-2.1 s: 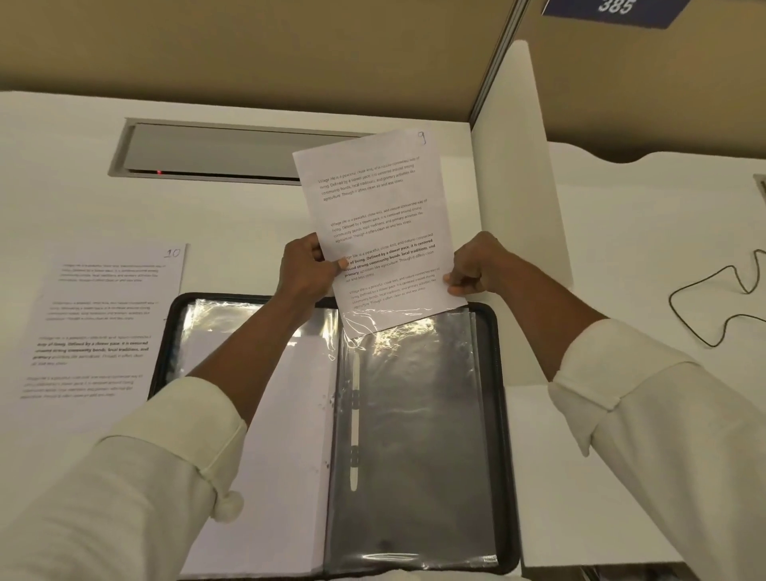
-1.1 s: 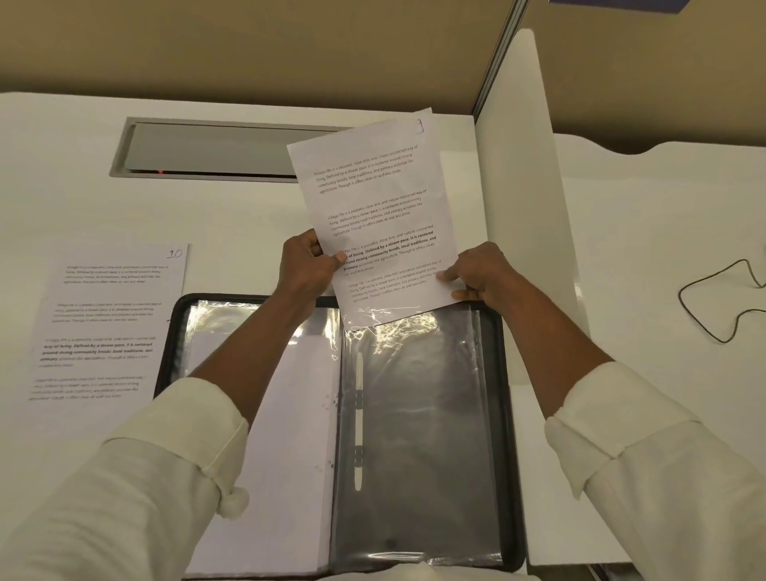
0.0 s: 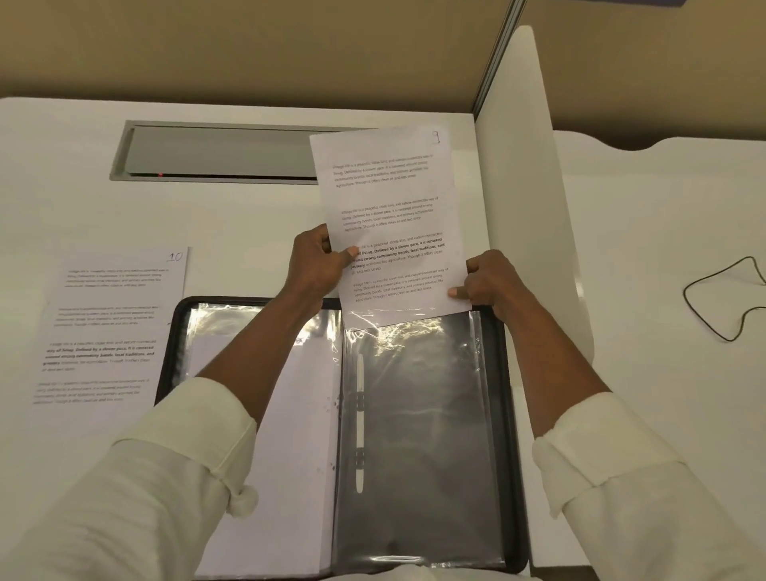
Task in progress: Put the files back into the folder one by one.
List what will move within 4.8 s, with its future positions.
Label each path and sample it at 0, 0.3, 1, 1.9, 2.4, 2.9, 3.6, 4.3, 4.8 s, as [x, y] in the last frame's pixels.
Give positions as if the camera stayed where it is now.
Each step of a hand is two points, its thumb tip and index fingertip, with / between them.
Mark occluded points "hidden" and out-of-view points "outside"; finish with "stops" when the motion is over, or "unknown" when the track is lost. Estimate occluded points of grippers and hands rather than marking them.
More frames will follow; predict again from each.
printed sheet numbered 9: [390, 225] [399, 227] [412, 279] [416, 339] [417, 370] [415, 390] [416, 402] [418, 428] [419, 440]
left hand: [356, 252]/[354, 233] [360, 250]/[359, 230] [367, 271]/[351, 256] [372, 288]/[348, 280] [364, 294]/[359, 282] [363, 309]/[363, 293] [347, 339]/[333, 303] [328, 376]/[300, 330] [324, 379]/[302, 331]
right hand: [444, 298]/[457, 288] [446, 300]/[461, 289] [447, 282]/[462, 272] [440, 271]/[462, 254] [437, 270]/[436, 252] [391, 309]/[396, 289] [392, 329]/[383, 296] [394, 347]/[407, 332] [401, 353]/[405, 335]

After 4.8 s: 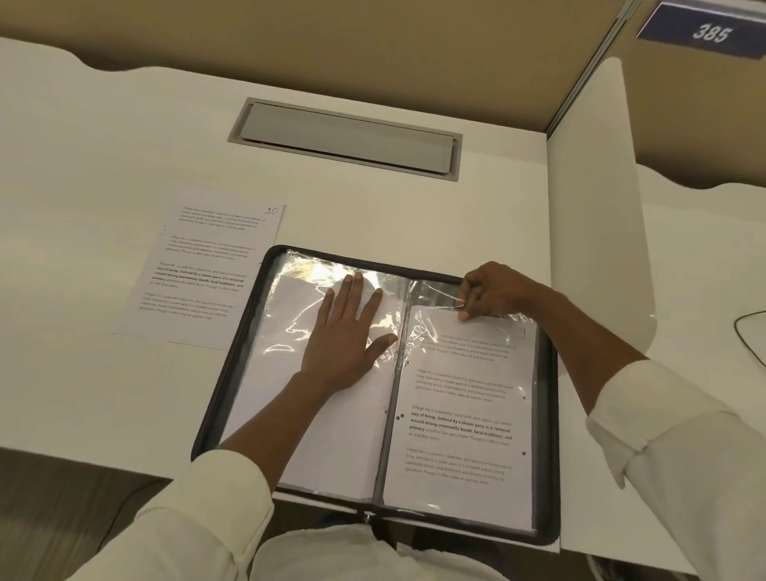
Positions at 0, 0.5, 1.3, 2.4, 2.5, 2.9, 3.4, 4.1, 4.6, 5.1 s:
printed sheet numbered 9: [463, 410] [467, 411] [464, 408] [331, 379] [329, 388] [329, 384] [318, 384] stops
printed sheet numbered 10: [203, 266] [203, 266] [203, 266] [203, 266] [203, 266] [203, 266] [203, 266] [213, 268] [210, 271] [177, 231]
left hand: [391, 331]/[376, 288] [391, 332]/[376, 288] [395, 343]/[380, 310] [285, 363]/[261, 364] [272, 367]/[251, 375] [271, 378]/[235, 393] [224, 359]/[193, 352] [188, 267]/[130, 257] [183, 273]/[142, 263] [103, 218]/[97, 224]
right hand: [462, 323]/[467, 308] [463, 328]/[472, 310] [487, 345]/[511, 325] [377, 482]/[358, 405] [364, 490]/[351, 409] [353, 446]/[357, 417] [325, 378]/[333, 370] [249, 231]/[276, 217] [243, 236]/[269, 222] [227, 196]/[235, 200]

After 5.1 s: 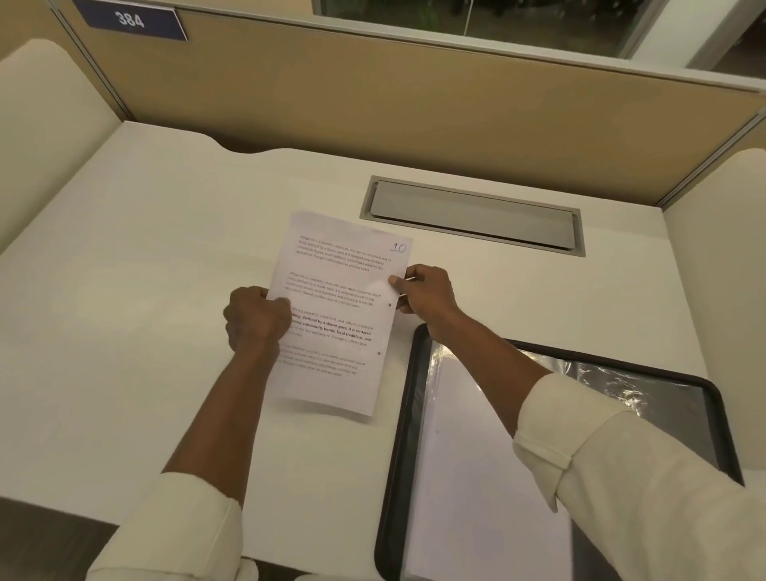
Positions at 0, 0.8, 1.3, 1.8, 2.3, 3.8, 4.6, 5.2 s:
printed sheet numbered 10: [337, 311] [515, 417] [611, 472] [632, 461] [657, 358] [668, 267] [627, 287] [590, 297]
left hand: [285, 304]/[282, 311] [487, 392]/[479, 376] [582, 453]/[581, 443] [609, 439]/[606, 430] [601, 424]/[598, 436] [677, 437]/[696, 436] [683, 433]/[700, 430] [758, 446]/[673, 395]
right hand: [393, 281]/[397, 284] [605, 394]/[605, 394] [707, 438]/[702, 404] [695, 423]/[671, 392] [713, 324]/[702, 302] [711, 236]/[704, 223] [659, 247]/[642, 234] [616, 261]/[603, 251]

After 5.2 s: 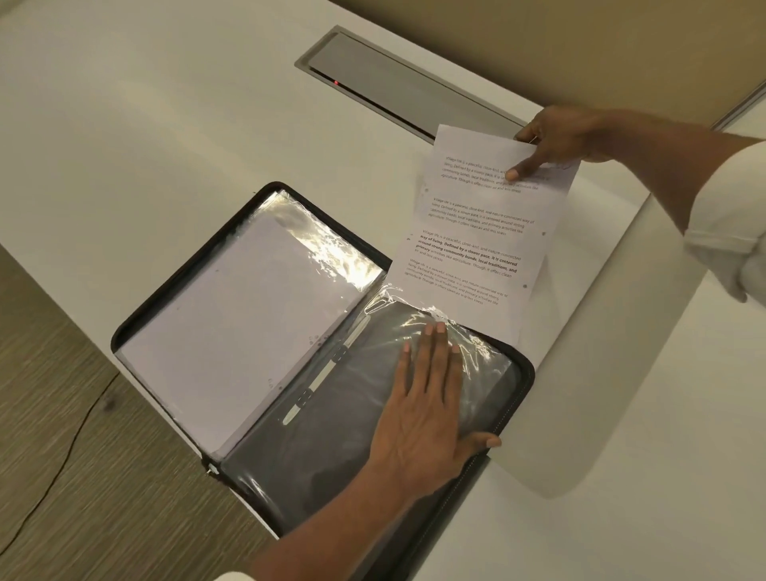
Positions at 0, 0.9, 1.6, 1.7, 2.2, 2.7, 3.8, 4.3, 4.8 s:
printed sheet numbered 10: [476, 230] [474, 245] [471, 242] [469, 241] [474, 236] [477, 230] [485, 229] [488, 235] [491, 250]
left hand: [501, 434]/[453, 344] [411, 245]/[388, 232] [400, 244]/[400, 231] [398, 243]/[399, 231] [404, 240]/[402, 229] [407, 231]/[409, 221] [414, 222]/[420, 213] [417, 223]/[423, 215] [422, 232]/[426, 223]
right hand: [508, 186]/[508, 174] [506, 196]/[502, 185] [524, 213]/[549, 208] [525, 225]/[554, 217] [509, 295]/[535, 291] [520, 303]/[530, 299] [504, 330]/[515, 330] [510, 337]/[533, 331] [510, 330]/[533, 335]

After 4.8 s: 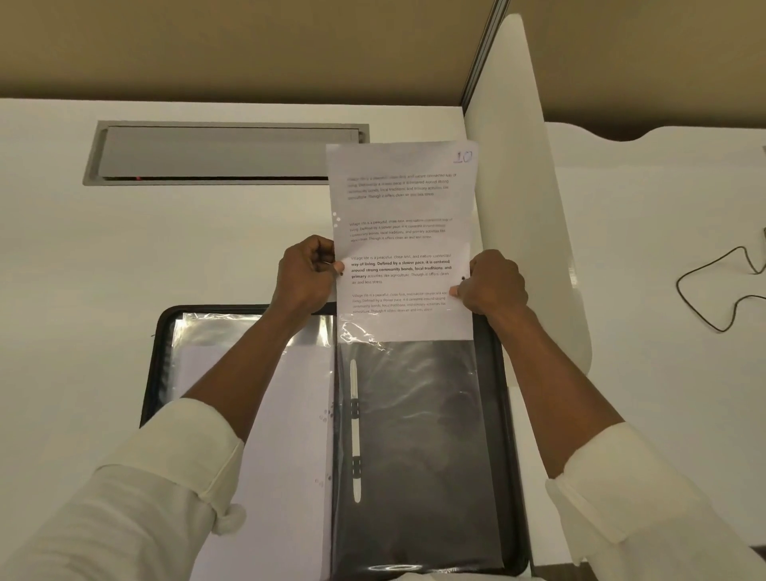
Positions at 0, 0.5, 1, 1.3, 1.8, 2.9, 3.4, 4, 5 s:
printed sheet numbered 10: [402, 243] [406, 283] [407, 321] [409, 332] [416, 366] [411, 449] [423, 491] [453, 526] [410, 537]
left hand: [340, 265]/[339, 256] [362, 276]/[342, 261] [355, 301]/[349, 282] [360, 268]/[340, 255] [361, 278]/[346, 265] [365, 372]/[335, 325] [412, 489]/[348, 433] [427, 523]/[352, 467] [362, 491]/[335, 467]
right hand: [454, 290]/[471, 283] [458, 283]/[476, 263] [452, 271]/[479, 253] [458, 289]/[475, 263] [459, 281]/[469, 253] [383, 336]/[376, 303] [386, 354]/[378, 319] [389, 353]/[387, 327] [390, 355]/[383, 323]

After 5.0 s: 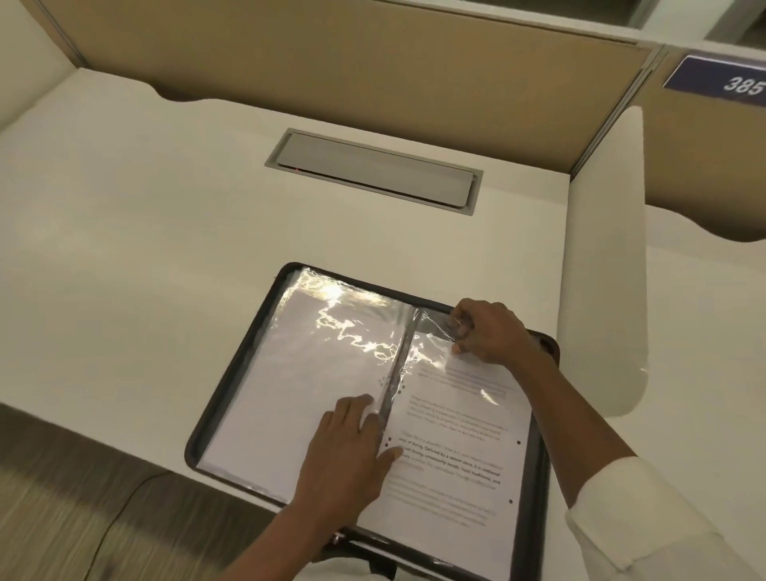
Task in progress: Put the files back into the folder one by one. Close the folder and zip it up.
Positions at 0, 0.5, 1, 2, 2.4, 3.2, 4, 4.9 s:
printed sheet numbered 10: [450, 447] [443, 474] [443, 474] [443, 474] [443, 474] hidden hidden hidden
black zip folder with clear sleeves: [383, 422] [383, 422] [383, 422] [383, 422] [383, 422] [383, 422] [383, 422] [347, 388]
bunch of clear sleeves holding pages: [311, 387] [311, 387] [311, 387] [332, 394] [415, 439] [454, 442] [448, 438] [448, 438]
left hand: [399, 449]/[381, 423] [316, 381]/[275, 364] [310, 375]/[246, 355] [335, 379]/[337, 359] [461, 426]/[445, 423] [430, 485]/[415, 401] [316, 380]/[265, 357] [246, 290]/[236, 282]
right hand: [452, 352]/[454, 323] [404, 393]/[415, 357] [375, 409]/[397, 355] [327, 400]/[366, 358] [417, 437]/[450, 401] [513, 470]/[530, 444] [481, 469]/[526, 448] [468, 438]/[506, 422]

